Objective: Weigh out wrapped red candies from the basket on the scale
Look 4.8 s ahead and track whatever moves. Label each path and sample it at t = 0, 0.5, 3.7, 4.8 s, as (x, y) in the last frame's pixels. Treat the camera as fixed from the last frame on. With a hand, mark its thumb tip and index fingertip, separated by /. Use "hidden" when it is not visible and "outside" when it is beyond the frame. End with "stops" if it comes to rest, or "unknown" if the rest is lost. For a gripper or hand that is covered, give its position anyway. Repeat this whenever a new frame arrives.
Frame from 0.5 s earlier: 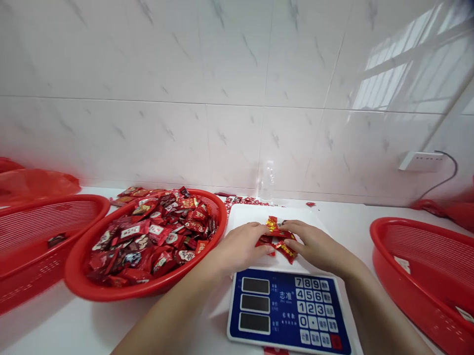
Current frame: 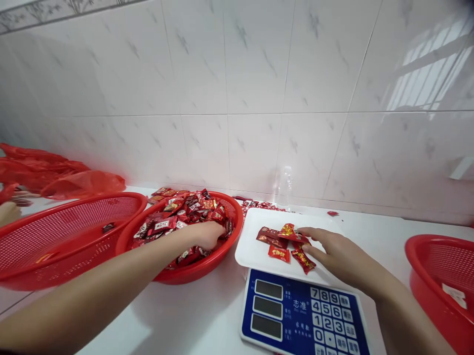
left hand: (225, 241)/(224, 242) (228, 223)/(228, 220) unknown
right hand: (306, 244)/(298, 231) (310, 244)/(301, 230) (309, 251)/(296, 237) (295, 260)/(300, 289)

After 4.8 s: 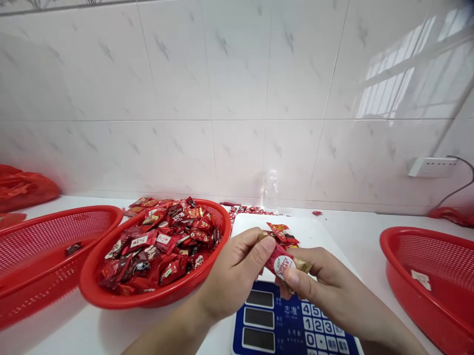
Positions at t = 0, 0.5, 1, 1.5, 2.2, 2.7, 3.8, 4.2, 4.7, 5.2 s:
bunch of red and gold wrapped candies: (282, 235) (282, 235) (282, 235) (282, 235) (282, 235) (255, 246) (248, 253) (252, 250) (258, 247) (258, 246)
crimson candy with white circle and gold end: (282, 261) (281, 260) (299, 223) (259, 218) hidden hidden hidden hidden hidden hidden
left hand: (274, 240)/(274, 267) (266, 237)/(273, 260) (260, 234)/(260, 238) (251, 215)/(254, 223) (217, 200)/(221, 197) (192, 204)/(200, 196) (180, 209)/(192, 202) (217, 212)/(226, 208) (227, 214)/(231, 210) (244, 216)/(243, 214)
right hand: (281, 269)/(289, 299) (278, 264)/(286, 291) (297, 227)/(307, 244) (279, 248)/(279, 260) (283, 244)/(280, 226) (275, 261)/(275, 245) (260, 255)/(258, 233) (260, 250)/(260, 237) (266, 241)/(268, 232) (266, 233)/(268, 226)

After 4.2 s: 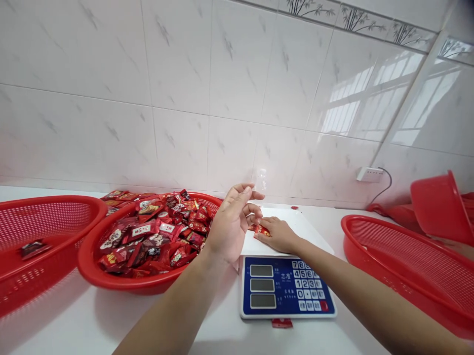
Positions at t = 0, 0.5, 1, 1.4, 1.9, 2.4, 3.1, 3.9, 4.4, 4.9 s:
bunch of red and gold wrapped candies: (260, 229) (265, 226) (264, 226) (267, 234) (279, 237) (275, 232) (331, 204) hidden hidden hidden
left hand: (250, 188)/(252, 188) (254, 192)/(254, 190) (258, 199)/(254, 198) (261, 200)/(258, 198) (264, 201)/(260, 198) (267, 203)/(264, 200) (266, 202)/(263, 199) (268, 205)/(265, 202) (275, 215)/(274, 213) (283, 237)/(278, 235)
right hand: (258, 234)/(257, 224) (263, 227)/(263, 220) (262, 220)/(263, 215) (255, 229)/(255, 222) (277, 238)/(275, 232) (267, 237)/(266, 230) (331, 208)/(325, 202) (299, 241)/(292, 227) (330, 226)/(326, 222) (325, 236)/(324, 230)

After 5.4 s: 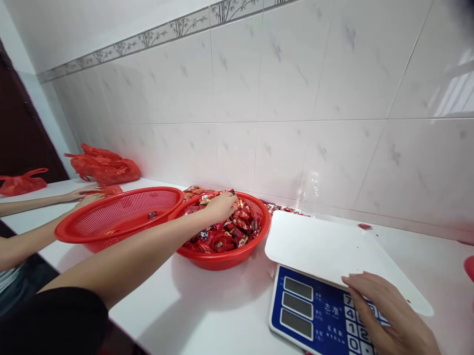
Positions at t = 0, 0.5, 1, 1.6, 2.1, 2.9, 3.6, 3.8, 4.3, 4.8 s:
handful of small red candies: hidden hidden hidden hidden (246, 209) (299, 233) (299, 235) (299, 235) (299, 235) (305, 236)
left hand: (236, 209)/(239, 208) (245, 212)/(246, 200) (243, 220)/(247, 215) (253, 229)/(259, 217) (243, 216)/(249, 214) (294, 233)/(297, 225) (240, 237)/(246, 225) (241, 237)/(250, 226) (268, 210)/(265, 212) (319, 248)/(310, 224)
right hand: (352, 301)/(345, 284) (353, 298)/(345, 288) (356, 296)/(345, 286) (355, 294)/(344, 282) (357, 294)/(345, 282) (356, 289)/(346, 278) (353, 293)/(344, 282) (354, 293)/(344, 283) (356, 293)/(345, 281) (356, 289)/(344, 277)

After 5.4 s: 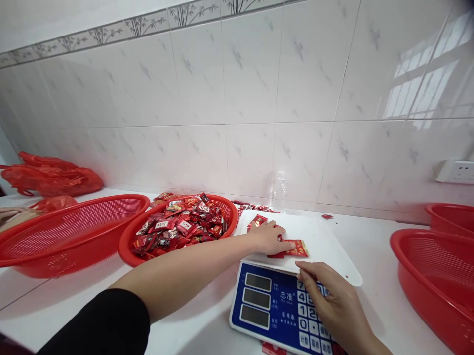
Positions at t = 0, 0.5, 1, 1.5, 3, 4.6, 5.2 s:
square red and gold packet: (294, 248) (276, 233) (281, 241) (281, 235) (264, 204) hidden hidden
handful of small red candies: (261, 227) (260, 242) (262, 249) hidden (255, 222) hidden hidden
left hand: (298, 246)/(287, 235) (283, 233)/(274, 221) (286, 254)/(282, 229) (284, 239)/(277, 232) (269, 211)/(263, 211) (131, 205)/(124, 204) (189, 238)/(194, 228)
right hand: (304, 276)/(295, 266) (303, 276)/(294, 268) (303, 279)/(294, 270) (302, 281)/(293, 271) (300, 280)/(290, 272) (298, 295)/(292, 281) (302, 291)/(294, 280)

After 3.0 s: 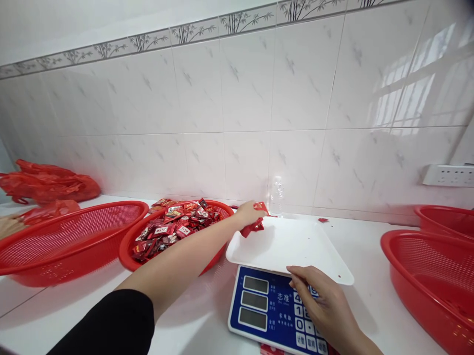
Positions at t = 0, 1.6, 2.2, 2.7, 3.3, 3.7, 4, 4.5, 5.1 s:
left hand: (267, 216)/(261, 216) (133, 211)/(126, 210) (188, 244)/(194, 234) (214, 226)/(214, 223) (247, 220)/(248, 223) (216, 254)/(224, 235) (216, 257)/(226, 232) (219, 245)/(222, 241) (214, 224)/(220, 218)
right hand: (295, 281)/(287, 273) (294, 296)/(288, 283) (298, 292)/(291, 281) (297, 293)/(289, 281) (297, 291)/(289, 280) (294, 293)/(286, 282) stops

